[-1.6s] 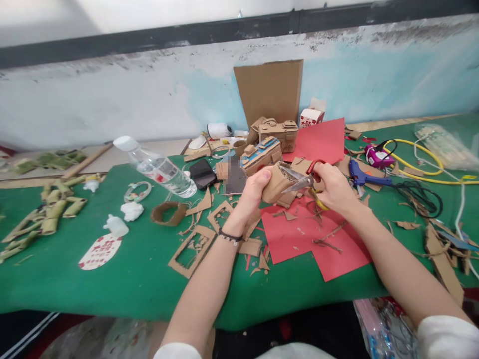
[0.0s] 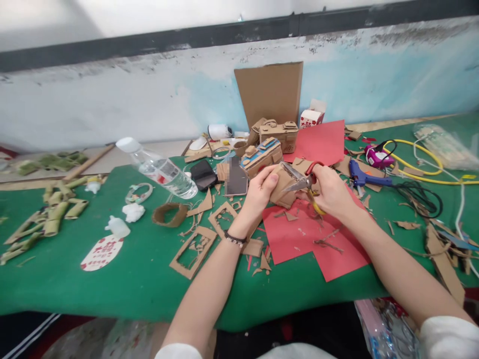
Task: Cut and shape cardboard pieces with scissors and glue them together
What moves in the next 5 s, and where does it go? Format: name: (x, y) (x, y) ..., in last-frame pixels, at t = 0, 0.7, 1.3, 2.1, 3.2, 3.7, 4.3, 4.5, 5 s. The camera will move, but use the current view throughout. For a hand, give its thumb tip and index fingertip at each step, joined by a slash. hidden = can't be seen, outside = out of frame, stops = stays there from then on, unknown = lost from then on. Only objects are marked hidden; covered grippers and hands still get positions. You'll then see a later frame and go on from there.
rolled cardboard tube: (286, 185) (280, 179) (278, 180) (274, 177) (276, 180) (278, 182) (277, 183) (278, 182) (281, 178)
left hand: (278, 173)/(283, 169) (284, 186)/(275, 159) (282, 187)/(271, 159) (279, 185)/(271, 159) (282, 190)/(275, 162) (283, 189)/(276, 163) (285, 186)/(276, 162) (285, 186)/(277, 163) (291, 187)/(278, 160)

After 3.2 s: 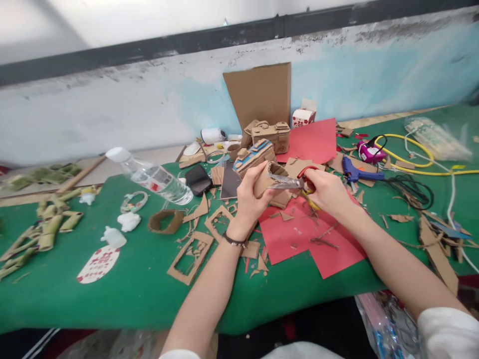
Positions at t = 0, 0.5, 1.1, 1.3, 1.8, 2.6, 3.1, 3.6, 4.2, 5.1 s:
rolled cardboard tube: (269, 182) (271, 183) (270, 184) (271, 183) (274, 179) (273, 180) (277, 186) (276, 182) (280, 187) (285, 192)
left hand: (274, 191)/(266, 164) (276, 190)/(268, 165) (278, 187)/(268, 164) (278, 186)/(269, 164) (284, 187)/(269, 161) (282, 184)/(264, 165) (289, 187)/(269, 169) (286, 187)/(271, 169) (287, 192)/(279, 171) (287, 202)/(289, 178)
right hand: (297, 185)/(304, 185) (294, 189)/(300, 187) (299, 186)/(303, 186) (295, 188)/(302, 186) (298, 182)/(304, 183) (289, 190)/(298, 179) (294, 184)/(302, 183) (296, 182)/(307, 182) (305, 179)/(312, 180) (305, 182)/(306, 178)

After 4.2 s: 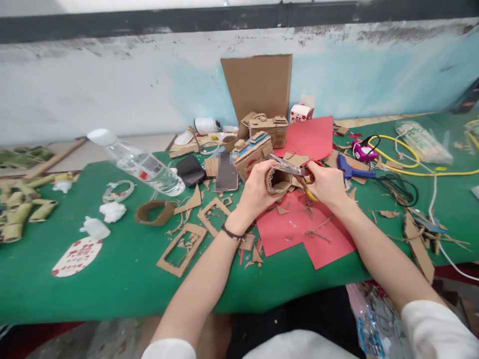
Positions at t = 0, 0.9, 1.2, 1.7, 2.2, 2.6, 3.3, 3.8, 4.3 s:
rolled cardboard tube: (278, 181) (281, 186) (282, 183) (281, 176) (279, 179) (279, 180) (281, 184) (283, 188) (286, 192)
left hand: (284, 186)/(278, 165) (283, 196)/(286, 172) (283, 196)/(282, 168) (281, 187)/(281, 161) (280, 189)/(280, 162) (280, 191)/(282, 166) (280, 197)/(285, 170) (285, 203)/(289, 176) (287, 205)/(295, 179)
right hand: (301, 174)/(308, 175) (301, 177)/(303, 173) (301, 171)/(310, 173) (294, 176)/(304, 169) (302, 171)/(308, 171) (303, 172)/(309, 172) (302, 175)/(306, 175) (310, 176)/(308, 175) (311, 175)/(308, 176)

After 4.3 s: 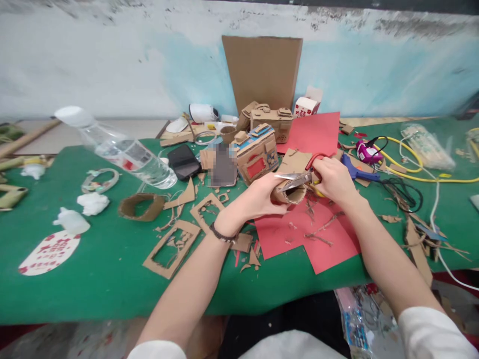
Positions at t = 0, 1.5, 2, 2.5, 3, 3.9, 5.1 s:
rolled cardboard tube: (288, 191) (279, 182) (273, 162) (275, 166) (272, 166) (265, 159) (266, 169)
red and yellow handled scissors: (308, 177) (311, 167) (325, 155) (317, 165) (311, 170) (317, 160) (309, 164)
left hand: (289, 206)/(299, 179) (269, 164)/(277, 167) (265, 157)/(273, 149) (260, 156)/(277, 159) (250, 147)/(272, 149) (231, 144)/(265, 145) (232, 145)/(262, 140)
right hand: (315, 175)/(311, 176) (299, 173)/(310, 168) (314, 171)/(305, 150) (297, 179)/(307, 143) (296, 179)/(307, 159) (302, 172)/(307, 159) (304, 175)/(309, 163)

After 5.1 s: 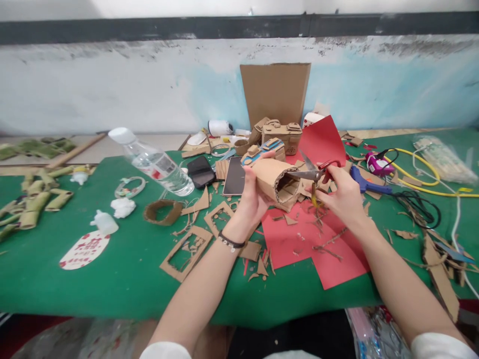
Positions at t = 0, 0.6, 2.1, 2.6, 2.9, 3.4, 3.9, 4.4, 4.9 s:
rolled cardboard tube: (275, 181) (274, 181) (282, 188) (282, 186) (283, 188) (285, 190) (289, 196) (288, 198) (288, 207)
red and yellow handled scissors: (317, 176) (312, 181) (316, 184) (316, 184) (316, 184) (315, 183) (313, 186) (313, 189) (309, 192)
left hand: (246, 158)/(272, 153) (243, 157)/(270, 153) (257, 160)/(280, 168) (260, 159)/(282, 169) (268, 160)/(286, 173) (273, 164)/(289, 176) (279, 169)/(294, 184) (282, 172)/(296, 194) (289, 179)/(290, 204)
right hand: (312, 186)/(317, 174) (313, 191)/(314, 184) (315, 185)/(320, 185) (318, 187)/(324, 189) (320, 186)/(324, 188) (320, 184)/(323, 189) (323, 186)/(320, 187) (323, 188)/(318, 186) (323, 193)/(314, 186)

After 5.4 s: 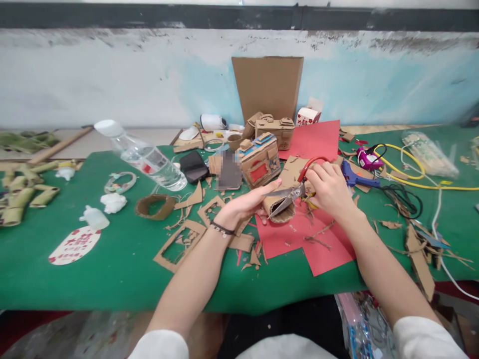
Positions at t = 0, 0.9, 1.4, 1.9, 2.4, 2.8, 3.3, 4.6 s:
rolled cardboard tube: (278, 207) (280, 185) (277, 187) (277, 188) (287, 202) (279, 186) (278, 183) (280, 189)
red and yellow handled scissors: (299, 190) (311, 177) (306, 178) (303, 180) (302, 182) (316, 172) (308, 175) (304, 179)
left hand: (282, 180)/(277, 204) (272, 164)/(284, 171) (270, 159)/(281, 181) (271, 162)/(280, 187) (286, 179)/(292, 192) (270, 160)/(285, 179) (269, 159)/(278, 172) (272, 164)/(285, 188)
right hand: (309, 184)/(304, 181) (320, 177)/(315, 176) (313, 179)/(311, 178) (311, 182)/(307, 180) (309, 182)/(309, 184) (305, 176)/(310, 166) (308, 179)/(306, 171) (307, 181)/(308, 182)

